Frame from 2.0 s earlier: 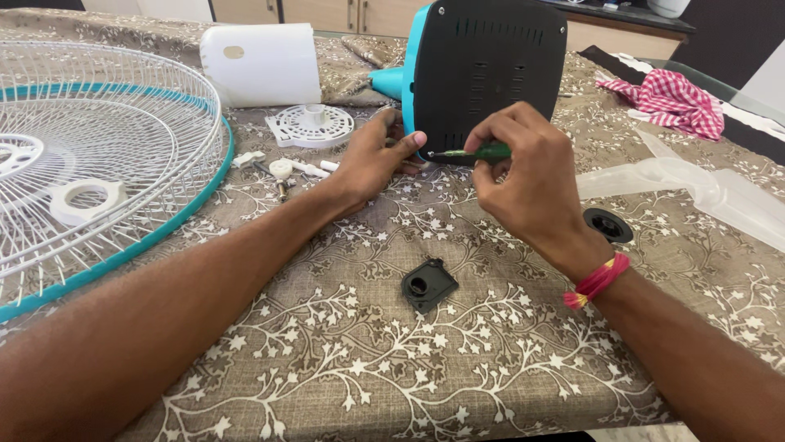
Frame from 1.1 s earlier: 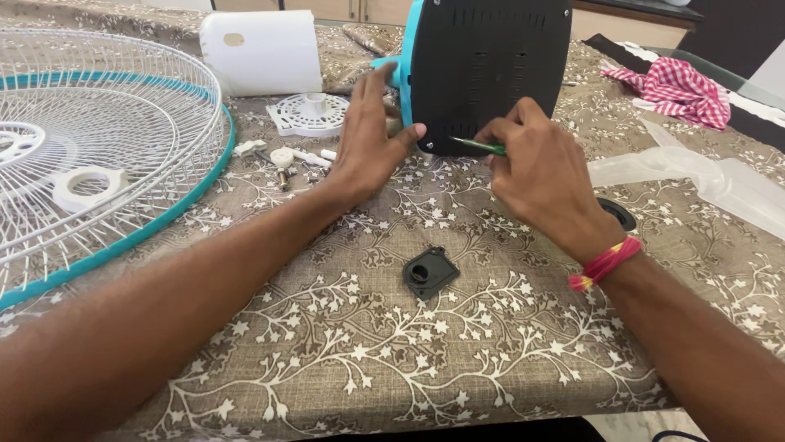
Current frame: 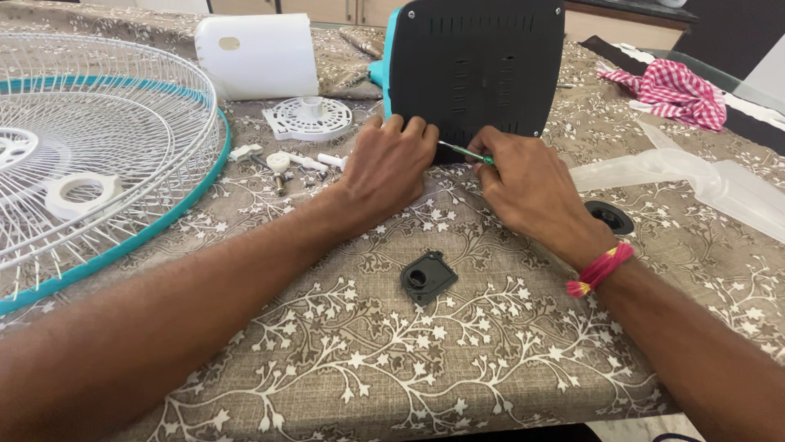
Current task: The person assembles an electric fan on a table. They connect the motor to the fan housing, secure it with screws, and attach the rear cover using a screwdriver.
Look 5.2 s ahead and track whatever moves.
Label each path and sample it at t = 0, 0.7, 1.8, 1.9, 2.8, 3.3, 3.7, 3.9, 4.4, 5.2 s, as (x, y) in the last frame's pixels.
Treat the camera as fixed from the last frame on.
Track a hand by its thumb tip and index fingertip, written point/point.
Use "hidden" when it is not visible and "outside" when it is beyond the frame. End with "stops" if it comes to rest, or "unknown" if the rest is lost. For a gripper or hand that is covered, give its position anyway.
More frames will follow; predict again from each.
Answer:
green screwdriver: (481, 157) (481, 154) (473, 158) (474, 154) (491, 16) (485, 27) (483, 25) (480, 25) (477, 16) (482, 33)
small silver screw: (411, 14) (411, 14) (411, 14) (411, 14) (411, 14) (420, 12) (422, 14) (418, 13) (412, 18) (428, 20)
left hand: (409, 157)/(412, 144) (383, 141)/(373, 151) (255, 154)/(254, 164) (293, 147)/(284, 147) (419, 38)/(405, 29) (425, 55)/(400, 17) (431, 90)/(398, 79) (430, 97)/(394, 92) (431, 112)/(390, 85) (442, 115)/(400, 93)
right hand: (481, 165)/(481, 160) (482, 162)/(480, 159) (474, 161)/(475, 162) (474, 155)/(474, 154) (492, 8)/(493, 6) (491, 33)/(488, 27) (488, 26)/(486, 19) (476, 21)/(484, 12) (456, 9)/(476, 8) (457, 39)/(461, 39)

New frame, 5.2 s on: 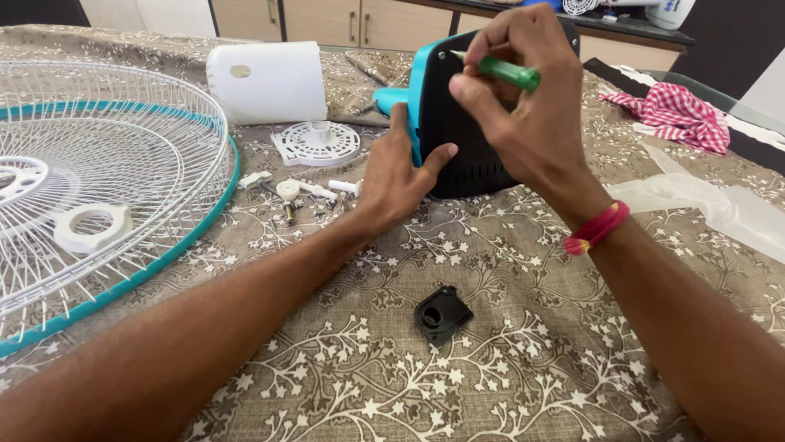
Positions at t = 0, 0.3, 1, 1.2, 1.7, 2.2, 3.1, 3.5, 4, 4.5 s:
green screwdriver: (500, 70) (531, 72) (518, 72) (517, 68) (509, 51) (508, 61) (509, 70) (512, 76) (513, 64) (510, 65)
right hand: (474, 75)/(478, 76) (499, 52)/(520, 38) (488, 68)/(500, 53) (501, 46)/(511, 55) (497, 51)/(521, 56) (515, 36)/(538, 54) (517, 63)/(531, 54) (516, 77)/(512, 76) (507, 52)/(526, 30) (516, 67)/(528, 64)

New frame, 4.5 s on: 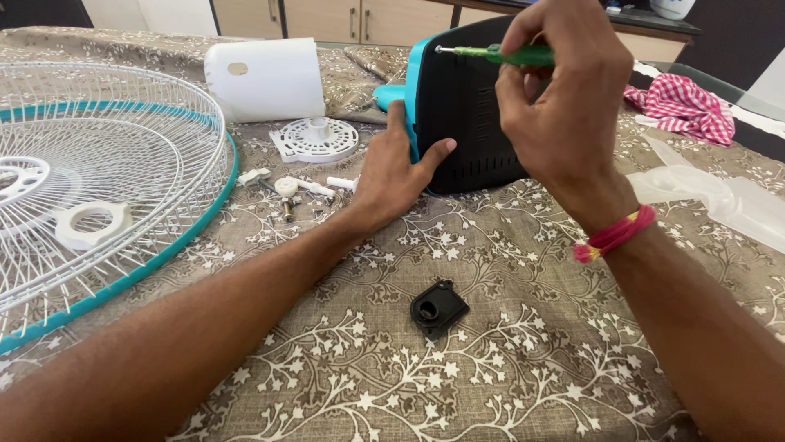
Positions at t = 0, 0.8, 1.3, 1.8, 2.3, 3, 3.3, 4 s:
green screwdriver: (503, 54) (503, 56) (504, 55) (523, 44) (525, 46) (515, 58) (514, 60) (512, 75)
left hand: (450, 141)/(410, 121) (450, 140)/(411, 121) (451, 138)/(412, 119) (435, 55)/(436, 34) (441, 53)/(440, 45) (441, 49)/(421, 26) (451, 61)/(417, 82) (302, 202)/(306, 201)
right hand: (509, 56)/(520, 53) (513, 58)/(522, 36) (512, 60)/(523, 36) (538, 58)/(547, 41) (537, 56)/(547, 42) (521, 55)/(530, 51) (523, 58)/(528, 52) (516, 70)/(525, 62)

